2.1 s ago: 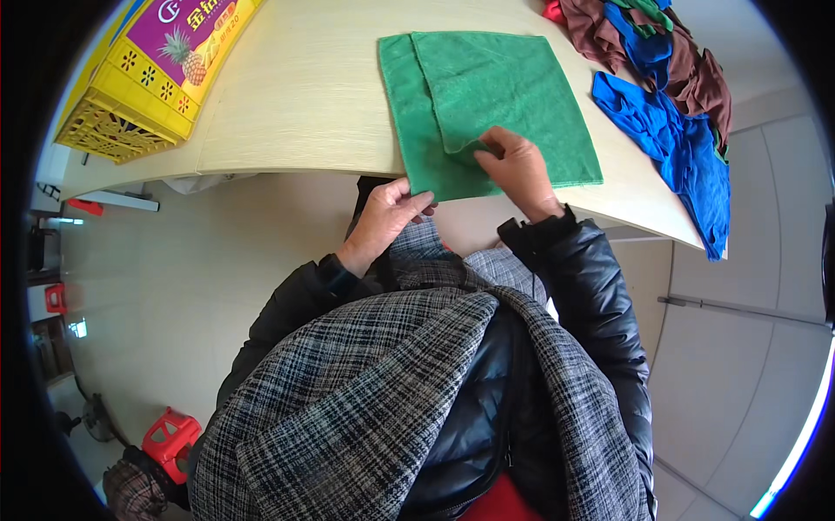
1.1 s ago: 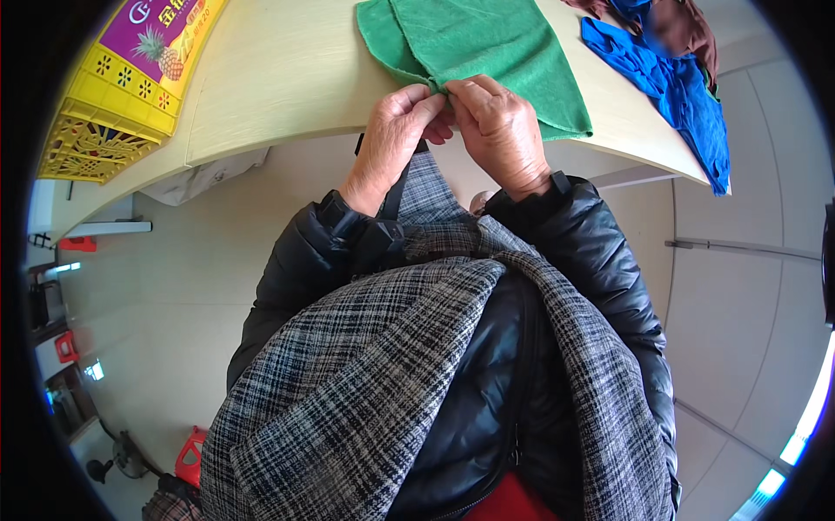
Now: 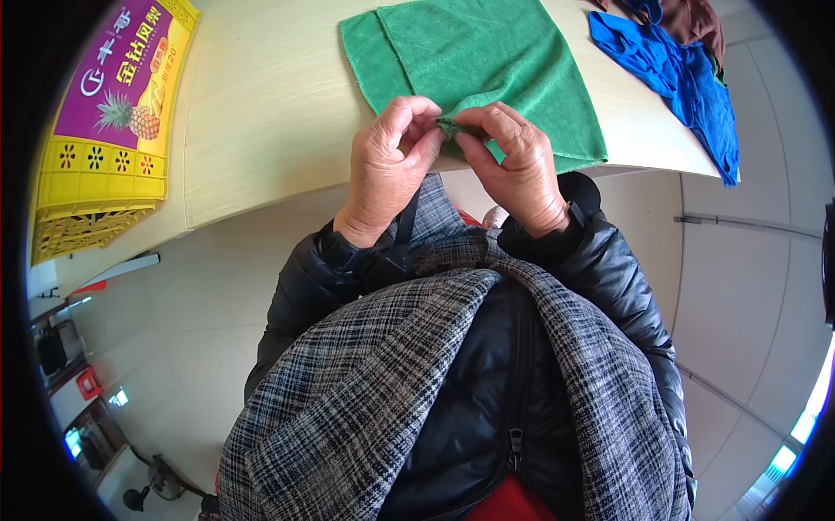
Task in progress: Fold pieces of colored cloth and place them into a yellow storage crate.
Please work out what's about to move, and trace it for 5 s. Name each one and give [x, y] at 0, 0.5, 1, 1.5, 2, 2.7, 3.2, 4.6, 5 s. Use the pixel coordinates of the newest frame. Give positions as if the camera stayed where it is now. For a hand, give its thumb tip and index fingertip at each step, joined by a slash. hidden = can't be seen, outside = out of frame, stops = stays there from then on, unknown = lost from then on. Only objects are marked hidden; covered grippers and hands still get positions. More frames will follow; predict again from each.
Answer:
green towel: [472, 72] [480, 71] [490, 62] [494, 58] outside outside outside [441, 62] [468, 60]
left hand: [437, 134]/[436, 115] [415, 107]/[424, 92] [409, 76]/[412, 60] [405, 75]/[408, 61] unknown
right hand: [462, 139]/[460, 121] [535, 137]/[544, 109] [586, 147]/[595, 130] [595, 142]/[597, 129] unknown

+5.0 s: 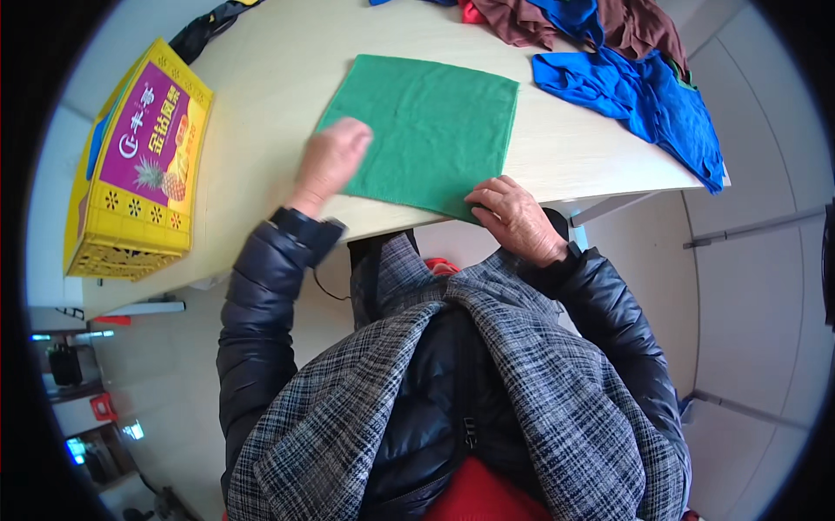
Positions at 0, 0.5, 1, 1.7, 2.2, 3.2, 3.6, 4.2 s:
green towel: [420, 133] [418, 140] [424, 143] [415, 54] [401, 83] [406, 162] [411, 155] [410, 151]
left hand: [365, 136]/[362, 135] [356, 61]/[358, 54] [368, 70]/[365, 62] [239, 39]/[242, 28] [171, 75]/[178, 58] [306, 103]/[304, 102] [330, 228]/[327, 214] [320, 226]/[323, 216]
right hand: [480, 209]/[476, 196] [514, 93]/[518, 87] [513, 89]/[517, 86] [578, 24]/[573, 17] [612, 5]/[601, 0] [487, 82]/[481, 79] [517, 210]/[511, 192] [527, 195]/[519, 188]

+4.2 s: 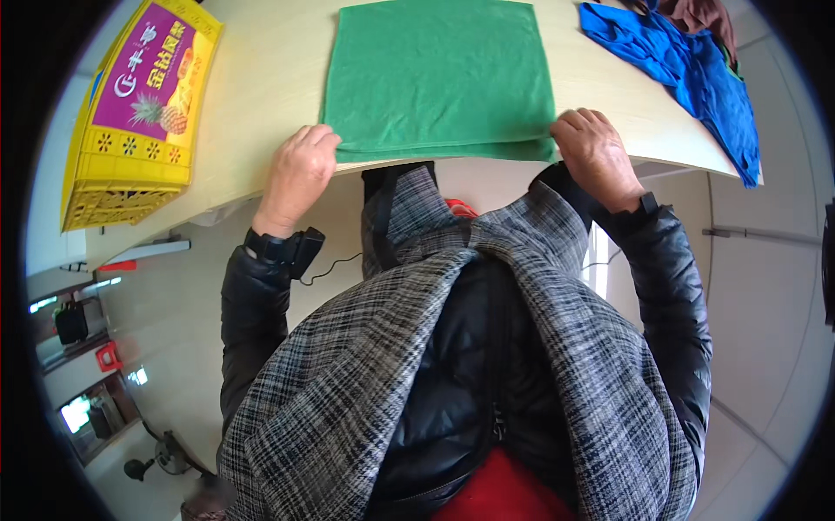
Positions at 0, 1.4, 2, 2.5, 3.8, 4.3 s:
green towel: [438, 78] [435, 78] [431, 72] [415, 70] outside outside
left hand: [330, 151]/[333, 140] [506, 149]/[515, 137] [507, 122]/[503, 116] [484, 131]/[475, 125] outside outside
right hand: [566, 139]/[559, 130] [536, 130]/[536, 125] [530, 129]/[532, 116] [547, 110]/[542, 100] unknown

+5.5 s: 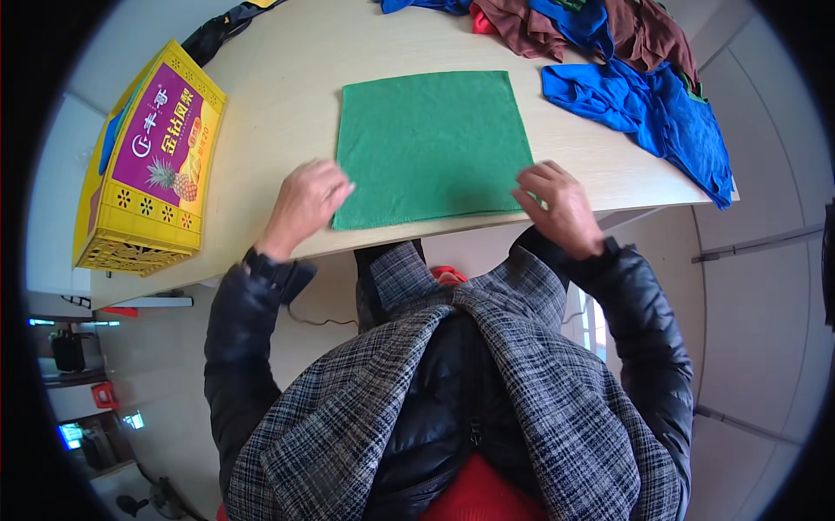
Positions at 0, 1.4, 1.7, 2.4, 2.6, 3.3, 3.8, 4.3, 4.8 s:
green towel: [432, 147] [434, 145] [426, 170] [425, 148] [424, 149] [423, 157] [425, 166] [426, 169] [432, 170]
left hand: [349, 193]/[344, 187] [375, 236]/[373, 187] [353, 262]/[355, 240] [346, 134]/[340, 138] [343, 140]/[337, 141] [339, 186]/[322, 163] [340, 198]/[321, 172] [335, 199]/[317, 175] [364, 198]/[354, 165]
right hand: [524, 202]/[523, 190] [515, 222]/[514, 168] [535, 229]/[521, 199] [507, 115]/[511, 124] [510, 117]/[514, 122] [523, 156]/[530, 131] [529, 165]/[531, 138] [531, 184]/[536, 149] [548, 190]/[553, 162]

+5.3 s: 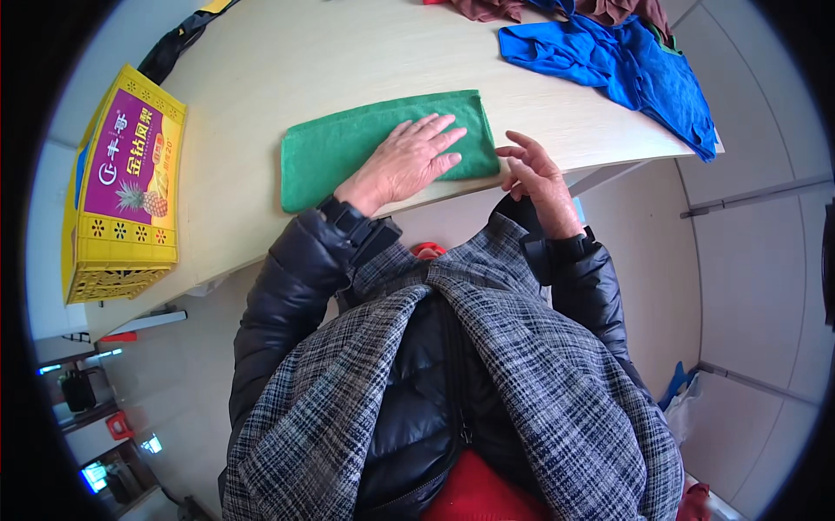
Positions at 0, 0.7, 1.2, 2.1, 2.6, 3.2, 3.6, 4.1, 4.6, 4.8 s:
right hand: [512, 157]/[508, 135] [511, 157]/[501, 139] [511, 156]/[503, 136] [490, 164]/[485, 135] [468, 159]/[453, 137] [517, 162]/[503, 149] [422, 147]/[431, 110] [428, 144]/[444, 107] [434, 163]/[437, 125] [431, 176]/[431, 136]

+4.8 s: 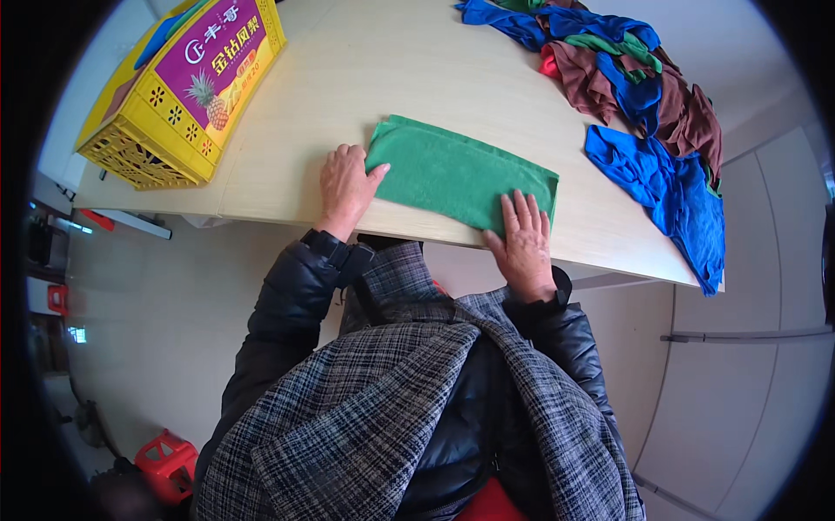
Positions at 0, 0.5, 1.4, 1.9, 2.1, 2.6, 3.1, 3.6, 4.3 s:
green towel: [457, 175] [472, 173] [473, 179] [470, 178] [461, 179] [405, 171] [456, 175] [451, 180] [459, 173]
left hand: [380, 168]/[361, 159] [399, 152]/[383, 131] [429, 211]/[429, 176] [402, 161]/[392, 156] [389, 147]/[396, 147] [340, 120]/[350, 119] [475, 158]/[464, 150] [428, 152]/[423, 143] [432, 211]/[436, 170]
right hand: [496, 227]/[510, 194] [481, 232]/[488, 192] [499, 239]/[506, 203] [472, 200]/[482, 169] [460, 203]/[470, 169] [391, 234]/[396, 195] [400, 259]/[402, 234] [399, 258]/[405, 216] [425, 188]/[441, 153]

